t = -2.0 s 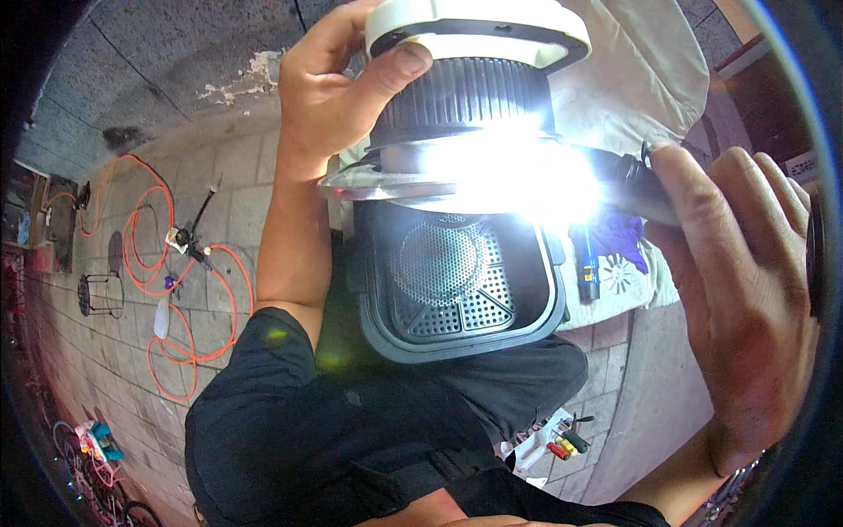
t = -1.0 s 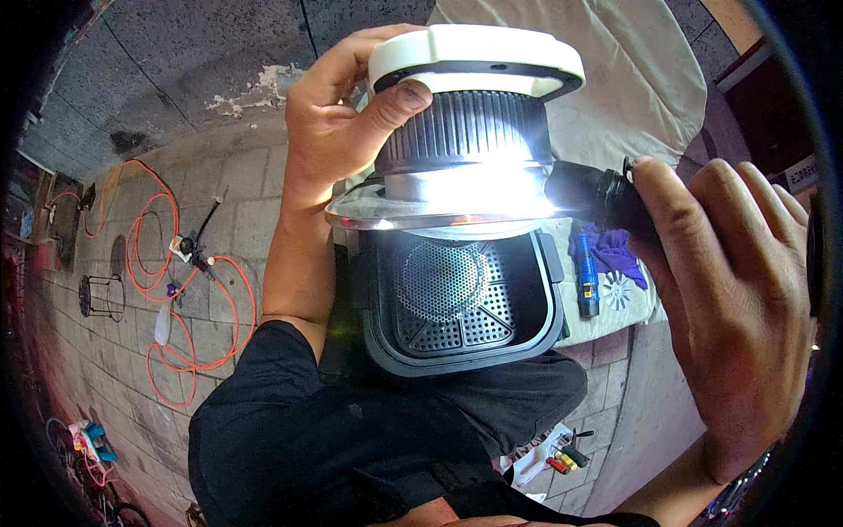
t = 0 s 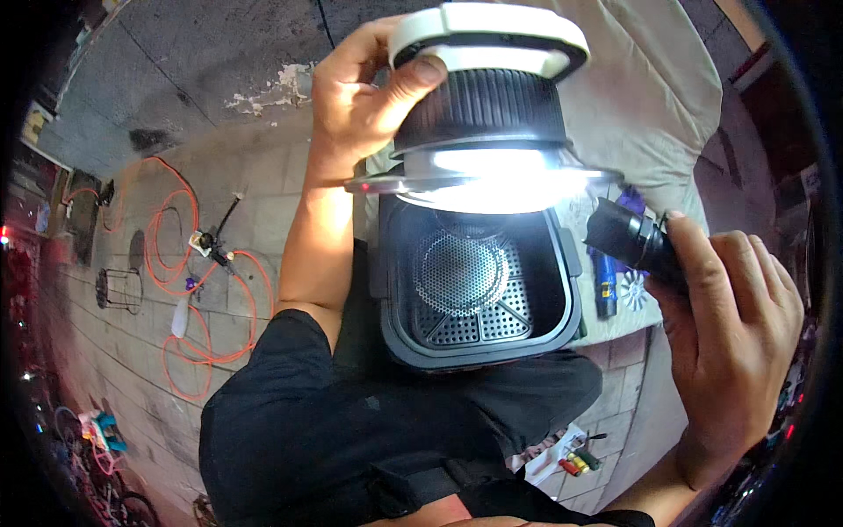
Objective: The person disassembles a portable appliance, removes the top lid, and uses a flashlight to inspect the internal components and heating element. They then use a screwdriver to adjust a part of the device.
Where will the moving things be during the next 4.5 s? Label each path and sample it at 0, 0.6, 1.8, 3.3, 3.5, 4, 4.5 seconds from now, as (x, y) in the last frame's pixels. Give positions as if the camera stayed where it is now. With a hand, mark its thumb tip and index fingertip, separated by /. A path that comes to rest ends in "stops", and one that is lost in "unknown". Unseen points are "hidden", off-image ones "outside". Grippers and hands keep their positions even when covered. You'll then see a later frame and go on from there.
black flashlight: (645, 245) (574, 235) (527, 197) (622, 367) (642, 379) (679, 315) (696, 304)
air fryer's hinged lid with white handle: (481, 119) (487, 113) (484, 101) (519, 142) (524, 156) (521, 158) (526, 151)
left hand: (445, 79)/(433, 38) (449, 19)/(449, 11) (430, 11)/(438, 13) (494, 109)/(477, 62) (498, 125)/(484, 84) (484, 121)/(472, 83) (475, 107)/(462, 62)
right hand: (674, 283)/(685, 223) (587, 266)/(598, 248) (529, 222)/(542, 233) (646, 429)/(708, 381) (657, 431)/(726, 394) (697, 364)/(780, 301) (707, 339)/(771, 293)

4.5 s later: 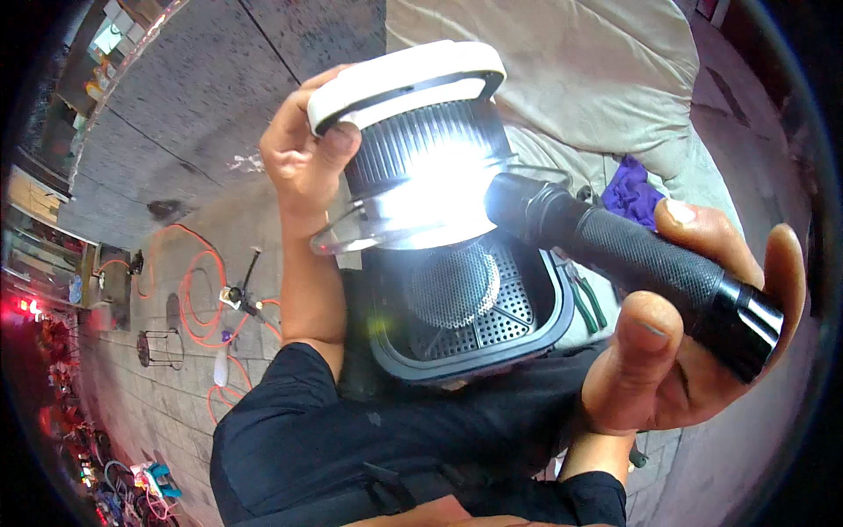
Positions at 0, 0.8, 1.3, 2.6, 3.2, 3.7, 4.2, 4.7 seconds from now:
black flashlight: (630, 257) (653, 241) (672, 256) (643, 48) (539, 36) outside (631, 126) (631, 282)
air fryer's hinged lid with white handle: (428, 152) (432, 155) (434, 150) (452, 183) (457, 203) (452, 197) (475, 215) (483, 237)
left hand: (355, 132)/(346, 94) (371, 133)/(358, 95) (372, 129)/(359, 87) (447, 171)/(409, 89) (431, 225)/(388, 111) (410, 224)/(432, 182) (440, 274)/(426, 179) (438, 309)/(423, 205)
right hand: (637, 305)/(767, 205) (662, 316)/(786, 191) (632, 296)/(723, 197) (746, 102)/(742, 45) (550, 32)/(645, 20) outside (706, 160)/(734, 95) (654, 374)/(712, 294)

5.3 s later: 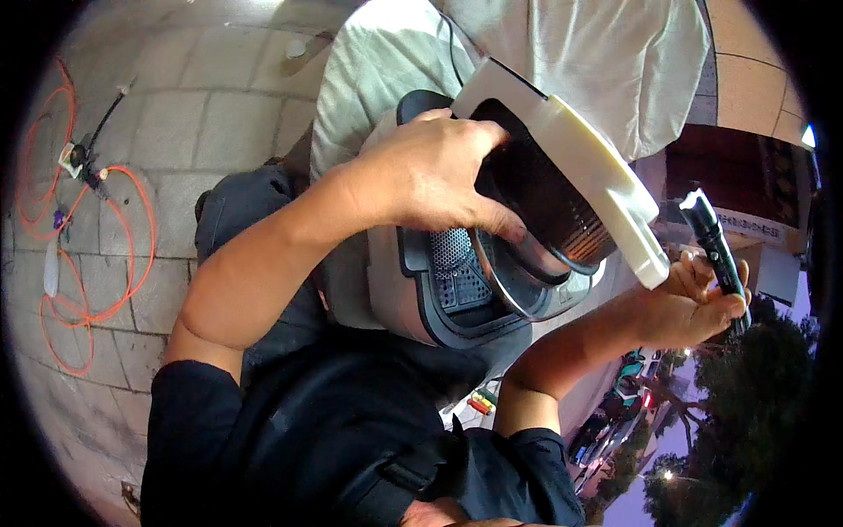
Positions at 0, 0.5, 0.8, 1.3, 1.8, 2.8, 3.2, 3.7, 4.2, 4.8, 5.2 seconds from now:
black flashlight: (718, 256) (730, 235) (702, 249) (721, 220) (770, 144) (659, 289) (655, 281) (633, 249) (620, 234) (602, 231) (597, 227)
air fryer's hinged lid with white handle: (553, 198) (566, 184) (564, 175) (566, 161) (594, 138) (590, 106) (589, 95) (564, 57) stops
left hand: (504, 226)/(496, 151) (531, 214)/(500, 142) (528, 214)/(503, 149) (521, 193)/(498, 142) (539, 124)/(575, 71) (579, 87)/outside (574, 79)/outside (573, 12)/outside (566, 2)/outside (569, 5)/outside (569, 4)/outside
right hand: (742, 313)/(740, 271) (762, 298)/(775, 269) (725, 305)/(762, 292) (746, 283)/(778, 249) (748, 121)/(774, 106) (668, 333)/(691, 304) (649, 304)/(677, 287) (607, 261)/(652, 266) (594, 238)/(638, 255) (567, 249)/(628, 259) (560, 246)/(625, 256)

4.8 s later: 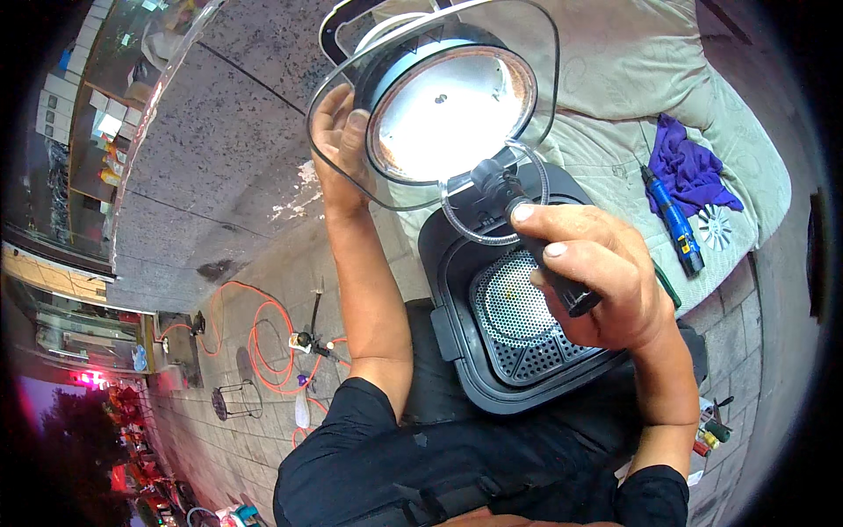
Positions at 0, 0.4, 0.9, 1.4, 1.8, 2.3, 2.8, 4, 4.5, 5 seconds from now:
black flashlight: (531, 235) (524, 235) (533, 225) (548, 212) (550, 212) (561, 200) (553, 202) (749, 315) (719, 269) (693, 225)
air fryer's hinged lid with white handle: (439, 95) (440, 95) (441, 93) (439, 94) (438, 94) (432, 93) (432, 92) (486, 144) (499, 179) (490, 184)
left hand: (358, 114)/(342, 90) (358, 112)/(345, 90) (367, 113)/(349, 90) (356, 113)/(344, 91) (354, 110)/(347, 89) (349, 105)/(347, 87) (351, 105)/(348, 86) (450, 209)/(371, 128) (467, 239)/(385, 144) (469, 234)/(384, 137)
right hand: (543, 273)/(559, 247) (540, 273)/(550, 248) (541, 258)/(557, 233) (550, 243)/(573, 218) (550, 248)/(580, 224) (563, 236)/(587, 210) (557, 237)/(574, 209) unknown

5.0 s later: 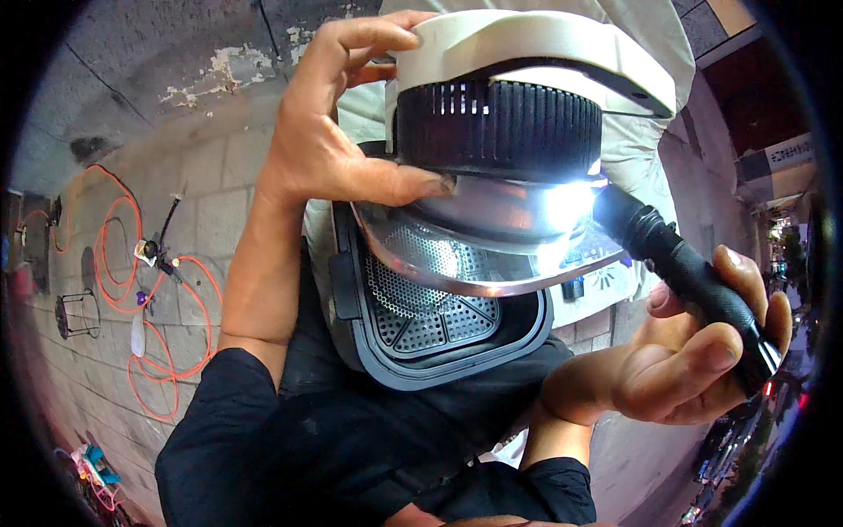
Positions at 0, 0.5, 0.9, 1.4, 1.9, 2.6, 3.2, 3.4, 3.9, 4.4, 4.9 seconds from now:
black flashlight: (692, 274) (691, 258) (690, 242) (689, 244) (680, 258) (674, 266) (674, 277) (676, 297) (681, 320) (678, 320) (676, 307)
air fryer's hinged lid with white handle: (498, 145) (489, 162) (489, 162) (487, 158) (485, 158) (494, 150) (496, 138) (497, 138) (506, 137) (502, 139) (499, 146)
left hand: (433, 184)/(414, 34) (436, 186)/(415, 25) (435, 167)/(409, 13) (437, 170)/(413, 14) (439, 180)/(412, 12) (438, 179)/(412, 23) (436, 177)/(408, 22) (437, 166)/(409, 16) (425, 172)/(401, 22) (421, 181)/(403, 36) (423, 185)/(403, 42)
right hand: (744, 345)/(784, 273) (751, 341)/(753, 249) (751, 334)/(740, 273) (745, 344)/(731, 280) (726, 371)/(747, 270) (727, 383)/(741, 257) (731, 371)/(750, 255) (712, 410)/(762, 288) (710, 451)/(784, 336) (699, 419)/(770, 314) (716, 385)/(768, 298)

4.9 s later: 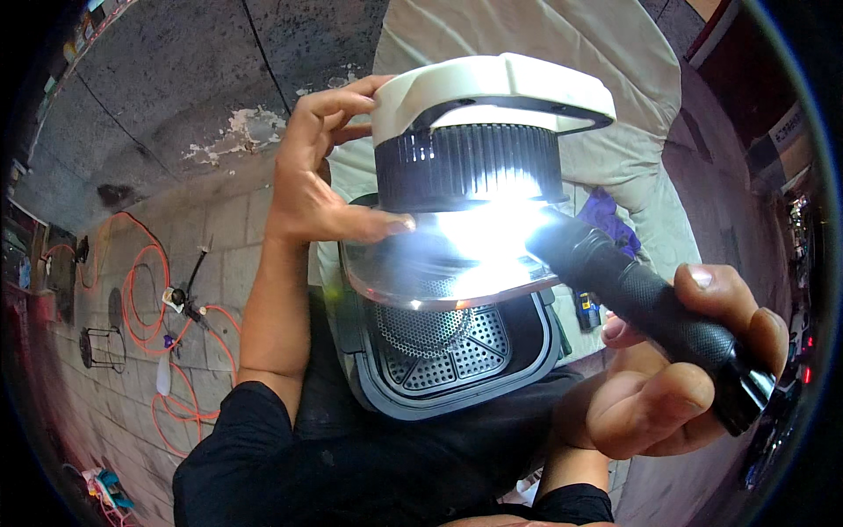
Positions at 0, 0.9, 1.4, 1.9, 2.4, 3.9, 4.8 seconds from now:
black flashlight: (645, 303) (664, 296) (656, 305) (661, 309) (711, 285) (707, 267) (616, 473)
air fryer's hinged lid with white handle: (468, 182) (466, 162) (464, 160) (459, 157) (461, 157) (461, 117) (453, 262)
left hand: (407, 226)/(369, 102) (398, 205)/(355, 88) (400, 208)/(359, 91) (392, 211)/(348, 90) (393, 208)/(343, 89) (388, 170)/(350, 73) (417, 289)/(397, 190)
right hand: (700, 380)/(763, 269) (699, 410)/(779, 273) (683, 423)/(770, 281) (659, 390)/(757, 257) (747, 364)/(781, 262) (711, 367)/(765, 275) outside/(719, 484)

